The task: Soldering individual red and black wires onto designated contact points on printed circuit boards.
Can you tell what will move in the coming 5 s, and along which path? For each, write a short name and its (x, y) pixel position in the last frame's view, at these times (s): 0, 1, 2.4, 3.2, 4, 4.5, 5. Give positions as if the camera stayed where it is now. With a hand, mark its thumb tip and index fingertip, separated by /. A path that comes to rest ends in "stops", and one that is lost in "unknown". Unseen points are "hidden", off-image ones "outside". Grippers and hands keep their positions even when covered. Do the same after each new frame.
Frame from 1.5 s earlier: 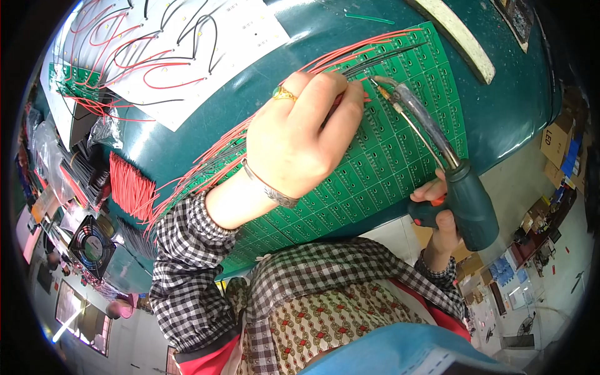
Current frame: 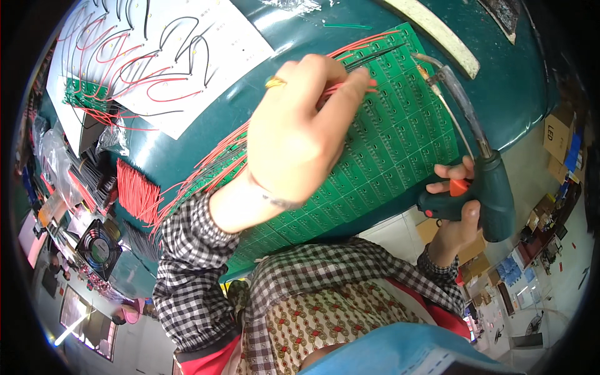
teal soldering gun: (490, 172) (461, 178) (477, 178) (479, 168) (463, 171) (462, 169) (467, 172)
bunch of red and black wires: (234, 163) (237, 161) (235, 160) (240, 151) stops
left hand: (335, 99)/(361, 78) (344, 104)/(354, 84) (343, 100)/(353, 83) (337, 93)/(352, 67) unknown
right hand: (474, 210)/(462, 154) (443, 213)/(434, 162) (462, 212)/(448, 161) (469, 202)/(453, 152) (446, 207)/(436, 155) (442, 205)/(435, 155) (452, 205)/(441, 155)

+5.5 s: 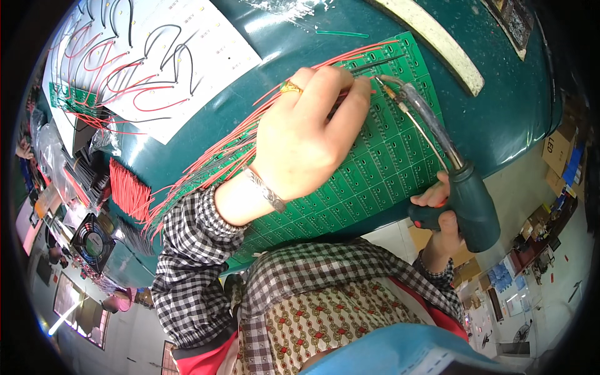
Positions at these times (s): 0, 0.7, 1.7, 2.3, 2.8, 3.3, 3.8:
teal soldering gun: (464, 184) (472, 185) (489, 176) (478, 179) (476, 178) (473, 179) (484, 182)
bunch of red and black wires: (241, 157) (242, 158) (254, 144) stops
left hand: (342, 101)/(365, 86) (342, 100)/(365, 85) (357, 101)/(372, 74) (359, 92)/(383, 79) stops
right hand: (443, 220)/(437, 167) (455, 220)/(444, 167) (477, 212)/(465, 158) (463, 215)/(454, 163) (459, 215)/(452, 163) (456, 215)/(449, 165) (469, 220)/(457, 166)

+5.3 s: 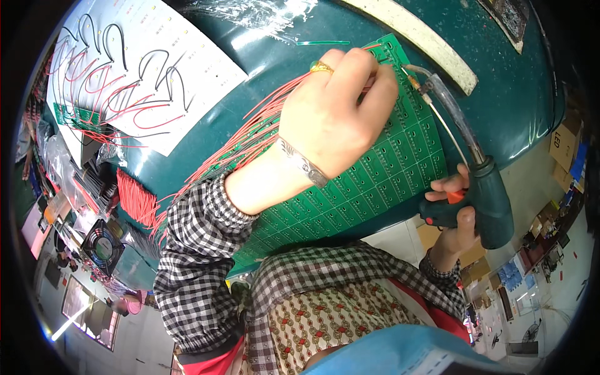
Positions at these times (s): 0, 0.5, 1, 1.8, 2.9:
teal soldering gun: (486, 176) (480, 173) (478, 174) (479, 174) (500, 181)
right hand: (471, 212)/(461, 160) (465, 210)/(455, 160) (459, 212)/(452, 162) (463, 212)/(452, 163) (489, 216)/(471, 167)

